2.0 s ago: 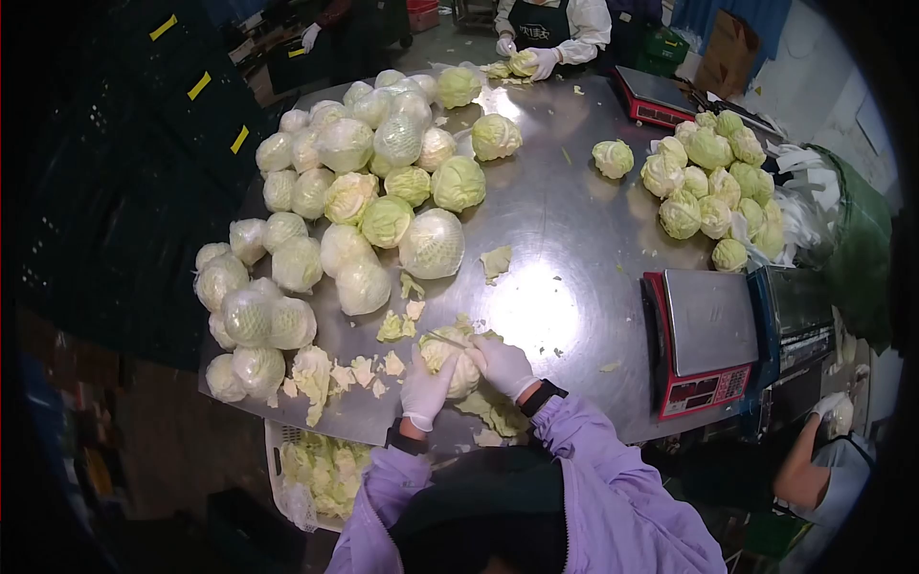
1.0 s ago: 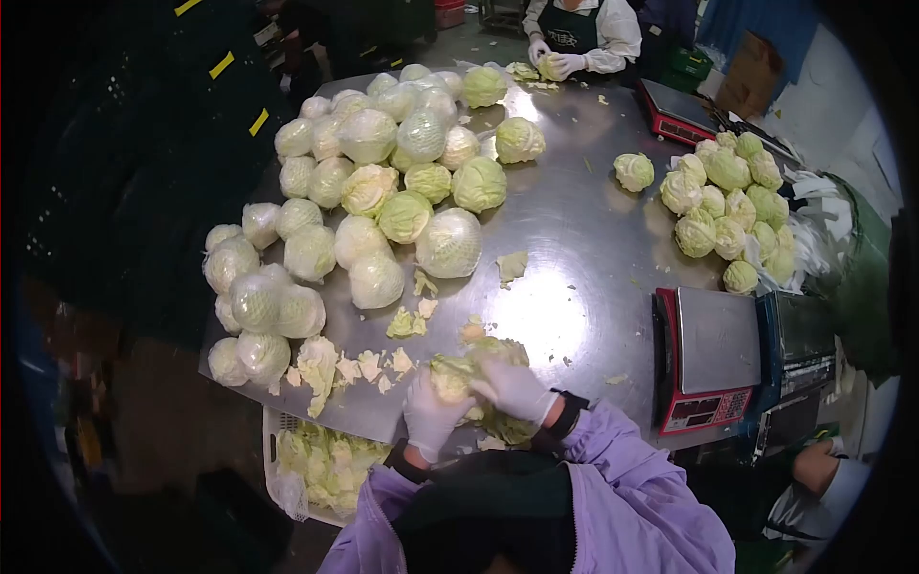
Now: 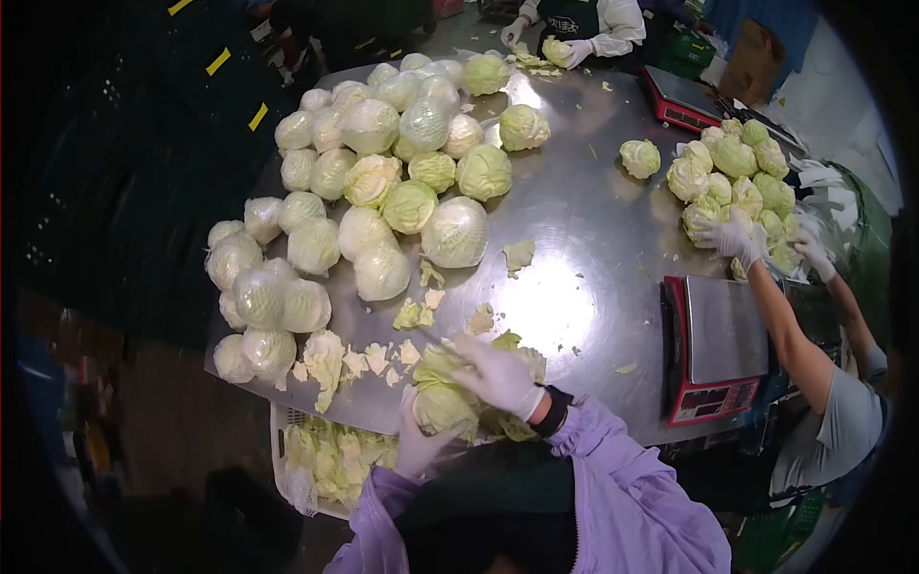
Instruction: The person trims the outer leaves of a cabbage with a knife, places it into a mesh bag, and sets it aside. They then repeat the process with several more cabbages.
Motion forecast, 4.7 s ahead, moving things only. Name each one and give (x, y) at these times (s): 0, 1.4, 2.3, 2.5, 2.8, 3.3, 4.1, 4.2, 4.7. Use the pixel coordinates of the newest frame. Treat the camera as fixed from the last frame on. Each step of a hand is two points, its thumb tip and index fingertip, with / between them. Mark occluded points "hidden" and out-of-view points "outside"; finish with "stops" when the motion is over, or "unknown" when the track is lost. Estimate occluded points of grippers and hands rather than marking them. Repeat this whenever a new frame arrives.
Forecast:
pale green cabbage: (444, 406) (463, 357) (662, 228) (726, 213) (747, 223) stops
large wrapped cabbage: (455, 232) (455, 232) (455, 232) (455, 232) (455, 232) (455, 232) (430, 289) (430, 310) (343, 343)
curved knife: (451, 353) (511, 333) (688, 259) (711, 247) (744, 224) (444, 364) (484, 183) (489, 162) (527, 166)
bunch of loose cabbage leaves: (514, 409) (514, 409) (514, 409) (514, 409) (513, 375) (418, 391) hidden hidden hidden
left hand: (456, 431)/(417, 389) (430, 350)/(468, 335) (508, 363)/(509, 359) (516, 379)/(513, 365) (541, 398)/(540, 367) (480, 426)/(470, 391) (445, 346)/(420, 307) (457, 348)/(447, 311) (336, 354)/(314, 349)
right hand: (454, 377)/(458, 346) (502, 348)/(491, 345) (700, 254)/(662, 241) (752, 235)/(722, 229) (744, 209)/(728, 203) (451, 382)/(451, 354) (449, 241)/(449, 209) (468, 187)/(481, 159) (507, 167)/(520, 164)

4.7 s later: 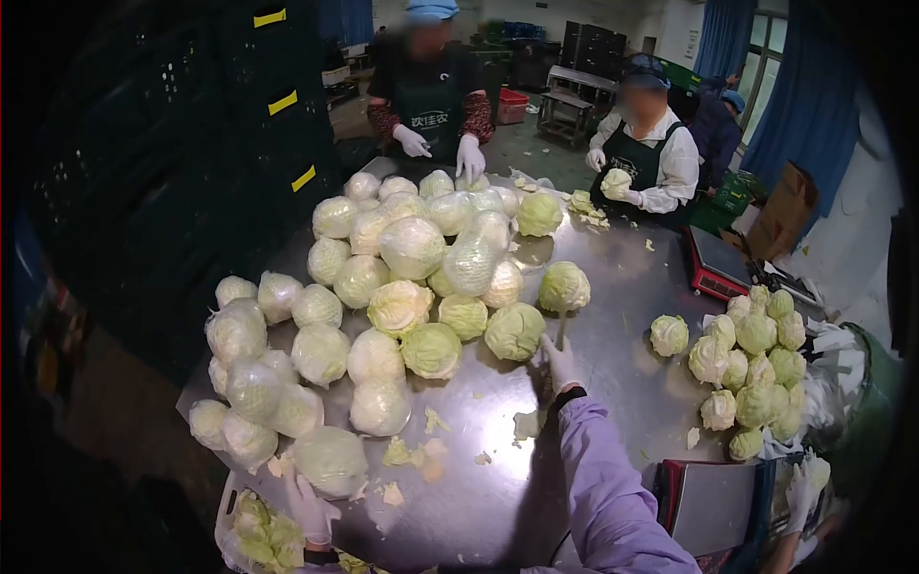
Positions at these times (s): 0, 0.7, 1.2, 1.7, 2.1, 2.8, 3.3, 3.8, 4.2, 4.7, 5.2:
green leafy cabbage: (514, 331) (514, 403) (464, 538) (466, 542) (463, 543) (456, 537) (463, 530) (446, 542) (444, 536) (421, 536) (431, 545)
large wrapped cabbage: (329, 462) (361, 465) stops
curved knife: (560, 336) (549, 423) outside (503, 561) (503, 556) (510, 533) (482, 533) (493, 494) (487, 535) (482, 537) (478, 507)
left hand: (322, 480)/(299, 463) (424, 510)/(395, 472) (463, 573)/(441, 530) outside/(459, 525) (488, 568)/(454, 522) outside/(450, 522) (485, 568)/(458, 519) outside/(439, 528) outside/(424, 525) (440, 571)/(397, 524) outside/(418, 538)
right hand: (541, 335)/(553, 330) (553, 397)/(520, 411) (483, 559)/(474, 561) outside/(515, 571) outside/(517, 569) (502, 557)/(497, 545) (495, 549)/(502, 527) (500, 506)/(505, 496) (477, 561)/(487, 538) (476, 566)/(477, 554) (472, 515)/(475, 513)

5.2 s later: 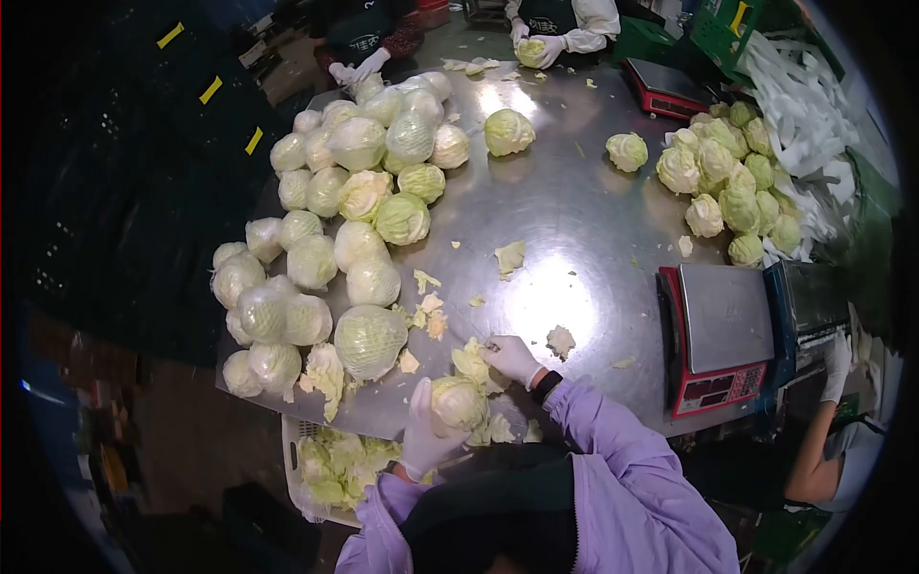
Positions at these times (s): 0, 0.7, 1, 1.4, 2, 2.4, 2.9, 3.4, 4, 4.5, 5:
green leafy cabbage: (457, 405) (441, 403) (448, 399) (446, 400) (415, 408) (413, 404) (433, 400) (438, 405) (438, 410) (450, 377) (450, 397)
curved knife: (482, 346) (449, 401) (480, 368) (445, 355) (473, 335) (496, 338) (466, 358) (520, 278) (473, 359) (499, 324) (525, 316)
left hand: (467, 433)/(428, 385) (448, 427)/(406, 387) (455, 425)/(418, 384) (453, 421)/(422, 389) (405, 416)/(389, 394) (379, 408)/(391, 386) (471, 422)/(455, 390) (477, 425)/(468, 389) (459, 414)/(451, 386) (394, 398)/(437, 368) (405, 387)/(459, 362)
right hand: (479, 354)/(484, 354) (471, 412)/(466, 396) (487, 391)/(487, 375) (463, 375)/(465, 369) (477, 361)/(479, 345) (500, 355)/(502, 338) (458, 400)/(454, 353) (501, 326)/(504, 307) (469, 371)/(468, 355) (484, 352)/(471, 347) (505, 333)/(500, 348)

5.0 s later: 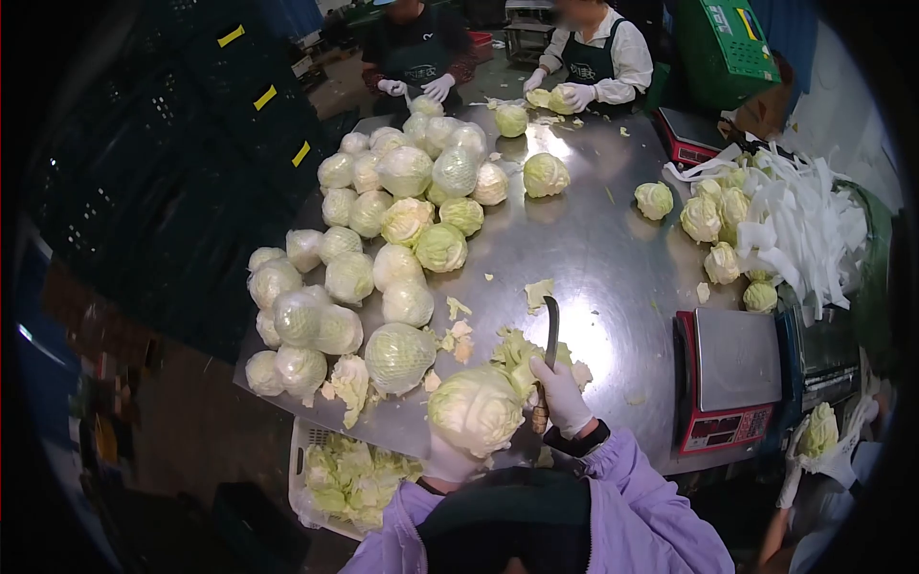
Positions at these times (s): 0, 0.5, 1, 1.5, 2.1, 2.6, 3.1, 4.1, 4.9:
green leafy cabbage: (475, 412) (458, 390) (481, 407) (471, 407) (460, 405) (471, 407) (482, 411) (487, 406) (468, 419)
curved knife: (551, 344) (529, 375) (506, 357) (495, 356) (499, 371) (502, 383) (505, 381) (502, 388) (497, 390)
left hand: (435, 398)/(487, 382) (428, 411)/(426, 371) (470, 440)/(442, 393) (472, 438)/(438, 404) (471, 419)/(435, 391) (452, 415)/(433, 395) (482, 432)/(455, 389) (511, 415)/(476, 381) (478, 443)/(441, 410)
right hand: (532, 358)/(525, 372) (519, 396)/(507, 384) (495, 388)/(492, 373) (490, 374)/(483, 366) (503, 381)/(498, 377) (496, 403)/(506, 378) (508, 396)/(509, 380) (510, 397)/(516, 388) (512, 381)/(517, 367)

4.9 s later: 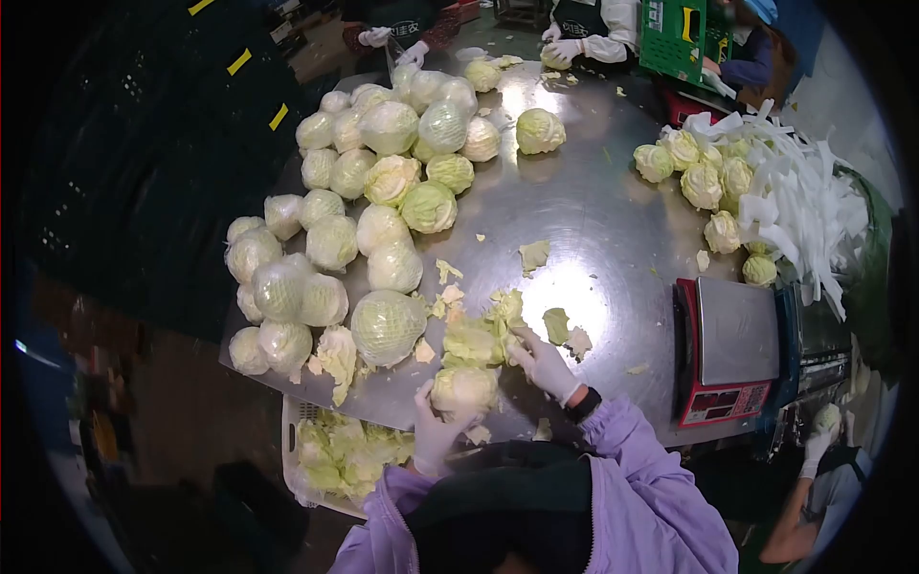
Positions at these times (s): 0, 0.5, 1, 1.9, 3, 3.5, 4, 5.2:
green leafy cabbage: (464, 392) (469, 384) (445, 391) (444, 381) (435, 372) (462, 374) (593, 267) (718, 227)
curved knife: (493, 361) (490, 362) (516, 356) (503, 343) (542, 376) (574, 293) (631, 275) hidden
bunch of loose cabbage leaves: (485, 333) (485, 333) (485, 333) (485, 333) (485, 333) (485, 333) (485, 333) (374, 400)
left hand: (475, 417)/(434, 383) (492, 403)/(439, 369) (443, 405)/(408, 376) (438, 407)/(409, 363) (396, 376)/(428, 356) (421, 376)/(472, 366) (531, 333)/(518, 291) (441, 454)/(434, 431)
right hand: (510, 351)/(514, 336) (492, 383)/(499, 357) (514, 377)/(515, 375) (492, 375)/(489, 359) (527, 419)/(528, 416) (526, 331)/(525, 321) (621, 290)/(599, 281) (432, 425)/(418, 395)

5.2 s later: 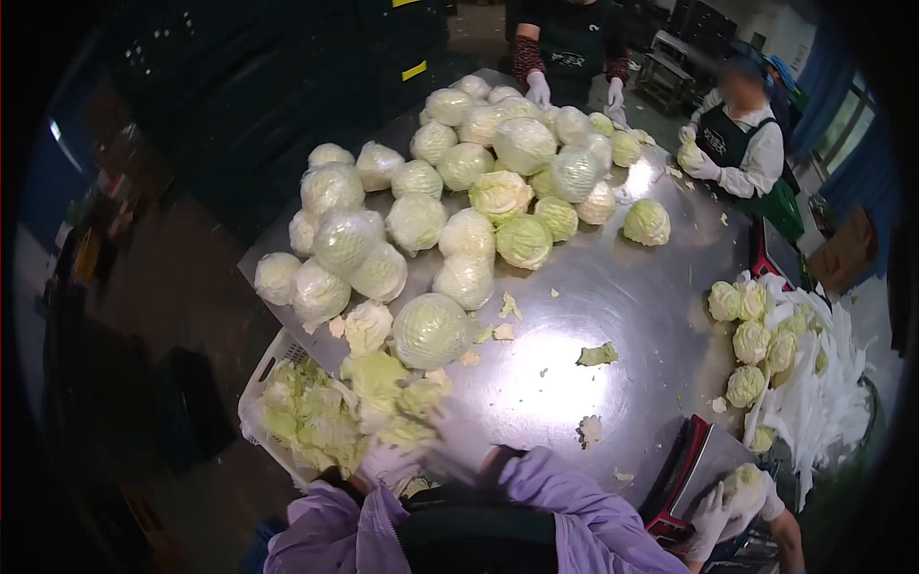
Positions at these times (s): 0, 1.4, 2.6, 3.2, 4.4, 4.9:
large wrapped cabbage: (431, 331) (501, 454) (516, 447) (485, 451) (514, 445) (526, 452)
curved knife: hidden (533, 469) (529, 443) (548, 421) (566, 426) (577, 426)
clear plastic wrap with mesh: hidden (505, 457) (524, 448) (490, 453) (498, 435) (522, 427)
left hand: (418, 469)/(422, 446) (501, 475)/(493, 423) (526, 457)/(529, 410) (477, 468)/(473, 426) (485, 424)/(506, 420) (527, 412)/(555, 425)
right hand: (428, 442)/(428, 409) (521, 498)/(527, 476) (530, 464)/(535, 456) (527, 441)/(529, 435) (540, 450)/(566, 427) (552, 437)/(550, 426)

